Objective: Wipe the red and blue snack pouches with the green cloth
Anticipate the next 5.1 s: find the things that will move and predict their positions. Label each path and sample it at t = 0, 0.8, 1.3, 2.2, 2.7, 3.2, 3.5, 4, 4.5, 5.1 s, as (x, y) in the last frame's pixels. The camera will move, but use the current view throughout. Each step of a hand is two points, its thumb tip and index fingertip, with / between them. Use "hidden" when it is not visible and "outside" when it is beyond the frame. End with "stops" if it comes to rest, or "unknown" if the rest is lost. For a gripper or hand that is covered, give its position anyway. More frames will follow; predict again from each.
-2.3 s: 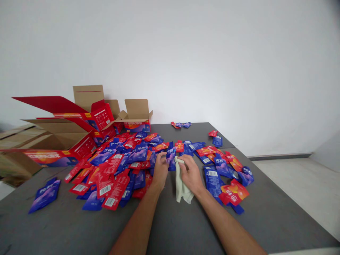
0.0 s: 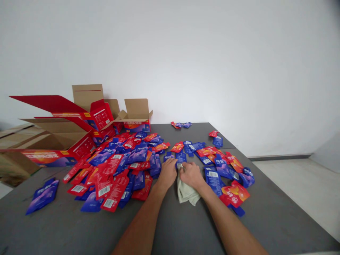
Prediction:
pale green cloth: (186, 191) (185, 188) (183, 189) (183, 184) (179, 185) (186, 181) (182, 189) (184, 190) (187, 186) (188, 182)
blue snack pouch: (181, 158) (173, 158) (177, 161) (177, 159) (175, 169) (180, 165) (179, 159) (170, 157) hidden hidden
red snack pouch: (177, 147) (177, 147) (177, 147) (177, 147) (177, 147) (177, 147) (177, 147) (177, 147) (191, 141) (194, 141)
left hand: (173, 166)/(180, 160) (171, 162)/(167, 154) (177, 173)/(178, 156) (174, 161)/(172, 153) (177, 160)/(179, 156) (178, 163)/(179, 157) (177, 162)/(178, 156) (170, 163)/(171, 156) (177, 151)/(178, 144) (176, 148)/(177, 149)
right hand: (182, 168)/(182, 169) (182, 162)/(178, 160) (181, 163)/(176, 160) (187, 161)/(183, 157) (184, 163)/(179, 157) (189, 159)/(185, 153) (182, 165)/(176, 158) (183, 163)/(178, 160) (187, 161)/(183, 158) (191, 159)/(186, 155)

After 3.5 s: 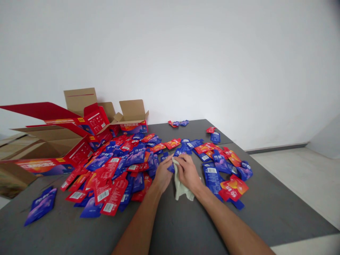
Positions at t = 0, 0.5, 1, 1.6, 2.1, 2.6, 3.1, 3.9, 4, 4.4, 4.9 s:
pale green cloth: (181, 187) (183, 188) (186, 184) (187, 180) (180, 188) (185, 180) (181, 193) (177, 187) (176, 187) (179, 190) (180, 194)
blue snack pouch: (175, 158) (166, 157) hidden hidden hidden hidden hidden hidden hidden hidden hidden
red snack pouch: (172, 144) (172, 144) (179, 142) (177, 143) (174, 156) (175, 167) (173, 156) (170, 160) (171, 160) (172, 162) (170, 156)
left hand: (174, 161)/(175, 154) (169, 162)/(169, 155) (175, 150)/(176, 143) (173, 147)/(175, 147) (175, 169)/(175, 156) (178, 175)/(181, 158) (173, 173)/(175, 155) (170, 161)/(170, 156) (169, 159)/(172, 155) (172, 166)/(175, 155) (170, 160)/(169, 150)
right hand: (180, 163)/(173, 157) (181, 162)/(176, 159) (185, 159)/(180, 157) (188, 157)/(184, 153) (178, 165)/(173, 159) (187, 158)/(182, 152) (174, 171)/(165, 166) (178, 163)/(174, 157) (177, 163)/(173, 158) (177, 165)/(171, 159) (173, 168)/(167, 164)

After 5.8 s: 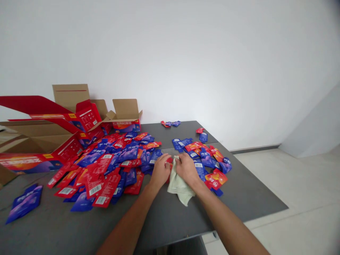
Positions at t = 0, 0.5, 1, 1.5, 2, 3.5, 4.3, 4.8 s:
pale green cloth: (180, 186) (223, 194) (202, 184) (185, 174) (172, 178) (170, 179) (174, 174) (171, 187)
blue snack pouch: hidden hidden hidden (168, 160) (163, 154) (163, 157) (166, 161) (161, 156)
small heap of red and blue pouches: (209, 164) (207, 163) (197, 155) (190, 148) stops
left hand: (167, 164)/(172, 157) (217, 195)/(210, 170) (194, 182)/(193, 166) (169, 169)/(168, 157) (164, 159)/(162, 152) (164, 158)/(162, 150) (165, 167)/(168, 150) unknown
right hand: (178, 159)/(176, 161) (218, 165)/(217, 166) (199, 160)/(198, 162) (181, 151)/(180, 153) (167, 157)/(164, 154) (169, 156)/(168, 153) (175, 153)/(171, 149) (164, 162)/(160, 161)

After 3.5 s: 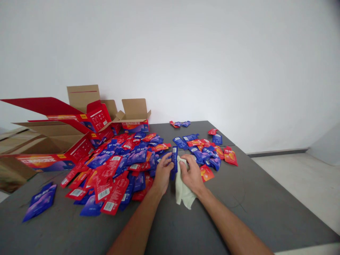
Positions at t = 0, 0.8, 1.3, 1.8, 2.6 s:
pale green cloth: (183, 190) (187, 183) (184, 198) (186, 195) (188, 191)
blue snack pouch: (174, 163) (177, 167) (172, 161) (168, 156) (163, 159)
blue snack pouch: hidden hidden (194, 165) (188, 163) (179, 159)
left hand: (175, 164)/(172, 154) (176, 175)/(180, 155) unknown
right hand: (182, 162)/(180, 159) (188, 159)/(184, 153) (176, 169)/(171, 166) unknown

